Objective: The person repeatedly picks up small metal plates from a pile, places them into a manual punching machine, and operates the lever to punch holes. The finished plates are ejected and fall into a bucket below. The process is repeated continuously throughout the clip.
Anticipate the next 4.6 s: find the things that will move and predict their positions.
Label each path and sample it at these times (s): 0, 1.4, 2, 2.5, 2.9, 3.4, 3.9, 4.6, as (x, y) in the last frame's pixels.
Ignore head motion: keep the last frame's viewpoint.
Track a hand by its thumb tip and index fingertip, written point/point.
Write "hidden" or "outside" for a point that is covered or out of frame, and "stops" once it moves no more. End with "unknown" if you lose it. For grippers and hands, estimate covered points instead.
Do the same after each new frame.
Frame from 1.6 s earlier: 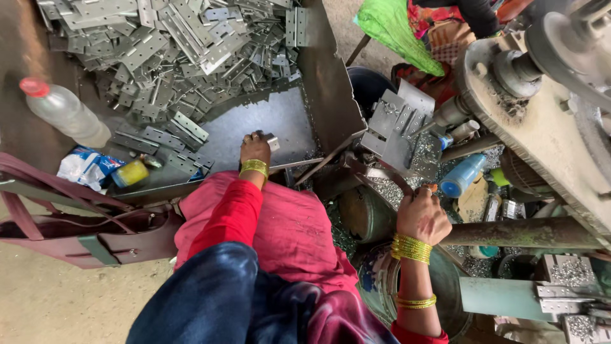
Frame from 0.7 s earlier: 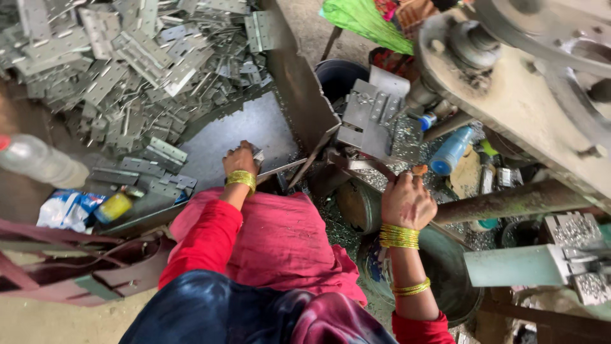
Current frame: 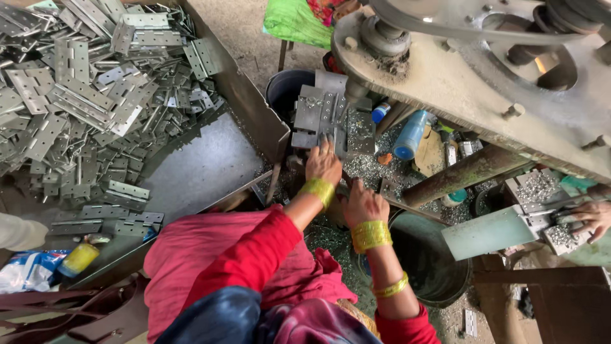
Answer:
bent metal machine lever: (346, 179) (350, 191) (347, 189) (346, 185) (344, 193) (337, 201) (344, 174) (345, 177)
steel hinge plate: (330, 129) (340, 103) (330, 93) (332, 93) (332, 94) (326, 93) (332, 146) (329, 139)
left hand: (334, 162)/(330, 157) (345, 136)/(338, 120) (330, 134)/(328, 124) (332, 133)/(329, 124) (331, 134)/(328, 123) (328, 132)/(325, 119) (327, 165)/(328, 153) (332, 156)/(331, 145)
right hand: (343, 200)/(358, 187) (353, 211)/(362, 212) (347, 203)/(356, 200) (348, 202)/(349, 200) (342, 211)/(351, 210) (335, 221)/(344, 222) (356, 173)/(367, 166) (351, 181)/(358, 178)

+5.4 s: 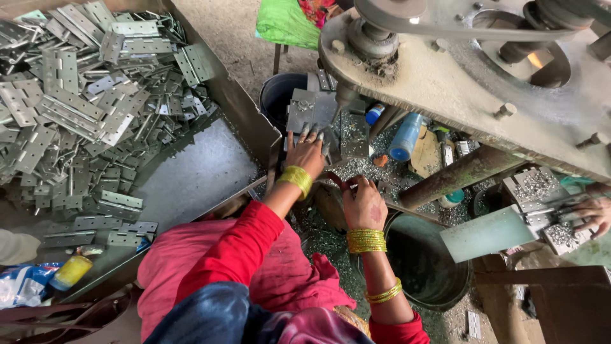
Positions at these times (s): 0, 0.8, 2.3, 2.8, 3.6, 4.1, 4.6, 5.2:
bent metal machine lever: (335, 179) (341, 193) (340, 208) (344, 184) (338, 167) (340, 169) (331, 169) (332, 174)
steel hinge plate: (323, 140) (322, 131) (322, 107) hidden hidden hidden hidden hidden
steel hinge plate: (119, 204) (119, 204) (119, 204) (119, 204) (146, 197) (185, 174) stops
steel hinge plate: (97, 224) (97, 224) (97, 224) (97, 224) (110, 206) (148, 195) (186, 185) (187, 195)
steel hinge plate: (133, 235) (133, 235) (133, 235) (133, 235) (149, 221) (187, 202) stops
steel hinge plate: (70, 240) (70, 240) (70, 240) (70, 240) (87, 221) (123, 206) (144, 202) (144, 202)
left hand: (336, 149)/(319, 132) (328, 145)/(320, 132) (331, 132)/(326, 119) (233, 184)/(241, 174) (140, 205)/(110, 210) (153, 198)/(149, 193) (201, 177)/(200, 175) (194, 189)/(193, 185)
right hand: (347, 186)/(351, 185) (345, 210)/(359, 201) (340, 231)/(352, 226) (355, 207)/(368, 199) (365, 174)/(379, 187) (357, 178)/(368, 180) (349, 175)/(366, 182) (341, 194)/(352, 189)

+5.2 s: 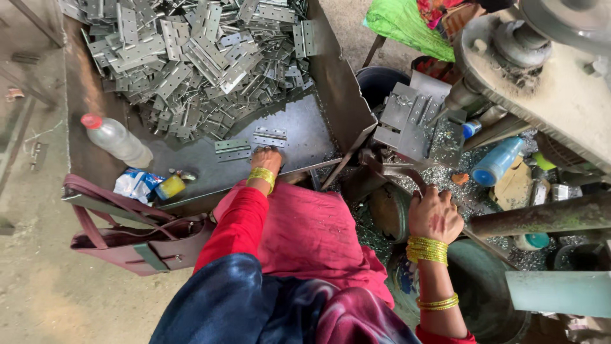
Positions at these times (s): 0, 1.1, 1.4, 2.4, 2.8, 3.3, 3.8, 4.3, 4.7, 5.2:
bent metal machine lever: (411, 175) (425, 178) (425, 178) (413, 191) (405, 210) (408, 206) (409, 203) (401, 212) (411, 193) (419, 197)
steel hinge plate: (269, 156) (342, 177) (364, 195) (421, 115) (423, 113) (426, 106) (428, 97) (429, 94) (417, 140) (418, 137)
left hand: (273, 153)/(273, 149) (346, 174)/(350, 153) (359, 184)/(362, 181) (411, 152)/(405, 148) (410, 154)/(408, 140) (410, 148)/(409, 137) (408, 144)/(409, 134) (416, 134)/(416, 119) (403, 159)/(408, 144) (422, 150)/(421, 141)
right hand: (416, 197)/(428, 196) (343, 205)/(356, 184) (366, 206)/(362, 199) (418, 209)/(422, 202) (403, 225)/(413, 228) (404, 219)/(415, 224) (406, 220)/(417, 227) (399, 229)/(409, 234) (423, 208)/(443, 202) (423, 198)/(436, 195)

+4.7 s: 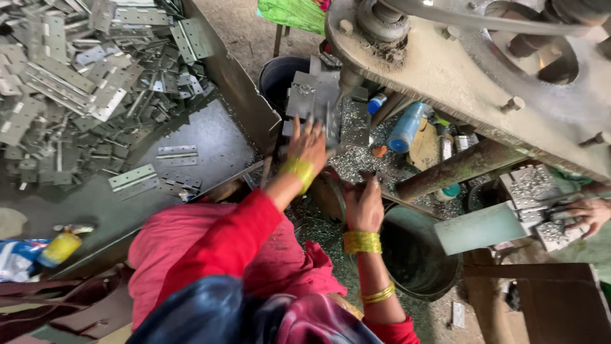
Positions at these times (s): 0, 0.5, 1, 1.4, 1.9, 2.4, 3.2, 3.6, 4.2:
bent metal machine lever: (335, 177) (344, 179) (338, 188) (341, 184) (337, 198) (337, 196) (344, 179) (340, 189) (332, 158)
steel hinge plate: (327, 124) (329, 120) (326, 114) (324, 109) (325, 106) (321, 99) (326, 96) (321, 95) hidden
left hand: (321, 145)/(323, 129) (337, 132)/(334, 124) (328, 132)/(324, 125) (327, 128)/(323, 120) (325, 129)/(321, 121) (326, 120)/(323, 109) (324, 115)/(317, 108) (318, 121)/(318, 106) (179, 167)/(171, 163)
right hand: (349, 189)/(365, 178) (346, 179)/(358, 173) (338, 206)/(348, 203) (342, 204)/(354, 205) (336, 215)/(345, 214) (333, 216)/(344, 216) (344, 198)/(357, 198) (338, 214)/(348, 218) (358, 152)/(366, 153)

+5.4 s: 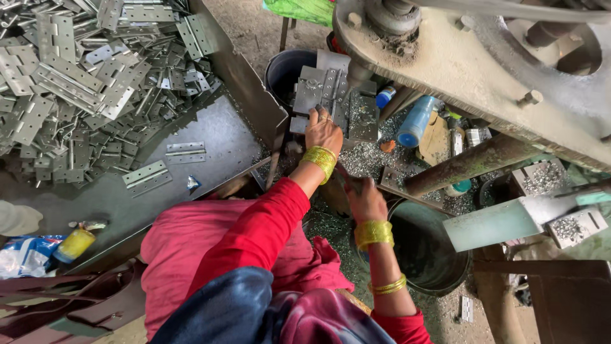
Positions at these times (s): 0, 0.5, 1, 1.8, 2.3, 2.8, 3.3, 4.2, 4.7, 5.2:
bent metal machine lever: (343, 175) (344, 191) (344, 196) (343, 185) (344, 173) (347, 176) (342, 173) (345, 179) (341, 188) (342, 193)
steel hinge plate: (331, 93) (334, 90) (335, 82) (333, 72) (333, 126) (337, 114) (332, 111) (329, 101) (330, 94) (332, 87)
left hand: (333, 133)/(327, 132) (333, 136)/(325, 132) (336, 122)/(330, 109) (335, 114)/(330, 102) (326, 145)/(328, 133) (339, 128)/(336, 128) (336, 125)/(332, 127) (333, 126)/(331, 127) (332, 112)/(329, 106) (339, 115)/(333, 110)
right hand: (346, 187)/(361, 185) (343, 205)/(356, 204) (341, 210)/(351, 207) (348, 202)/(355, 207) (360, 174)/(372, 169) (361, 165)/(367, 164) (349, 189)/(364, 186) (349, 199)/(357, 200) (345, 207)/(352, 207) (341, 213)/(351, 215)

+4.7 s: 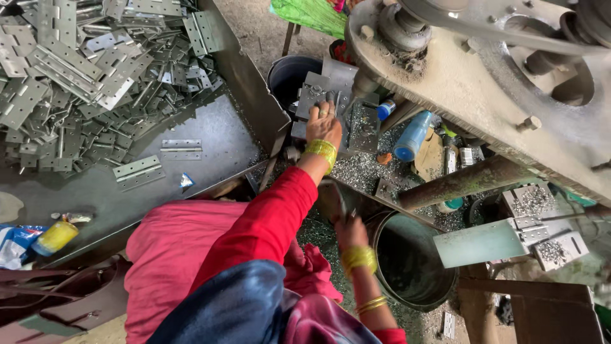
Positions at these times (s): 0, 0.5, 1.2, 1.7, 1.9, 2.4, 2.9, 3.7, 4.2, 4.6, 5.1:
bent metal machine lever: (338, 198) (338, 203) (335, 192) (333, 182) (333, 182) (345, 172) (343, 178) (340, 201) (343, 192) (342, 195) (343, 189)
steel hinge plate: (138, 173) (138, 173) (138, 171) (224, 159) (279, 190) (332, 105) (336, 102) (337, 92) (340, 87) stops
left hand: (333, 121)/(330, 115) (339, 124)/(334, 119) (145, 169)/(135, 148) (222, 162)/(217, 153) (274, 191)/(276, 188) (330, 135)/(326, 120) (333, 141)/(329, 138) (334, 134)/(331, 126) (335, 127)/(332, 127) (331, 129)/(328, 119) (333, 122)/(330, 112)
right hand: (338, 216)/(345, 217) (333, 222)/(343, 224) (343, 217)/(355, 219) (301, 203)/(308, 196) (285, 193)/(282, 200) (349, 185)/(355, 178) (342, 203)/(356, 192) (339, 218)/(349, 219) (342, 208)/(354, 210) (341, 213)/(352, 213) (347, 210)/(356, 213)

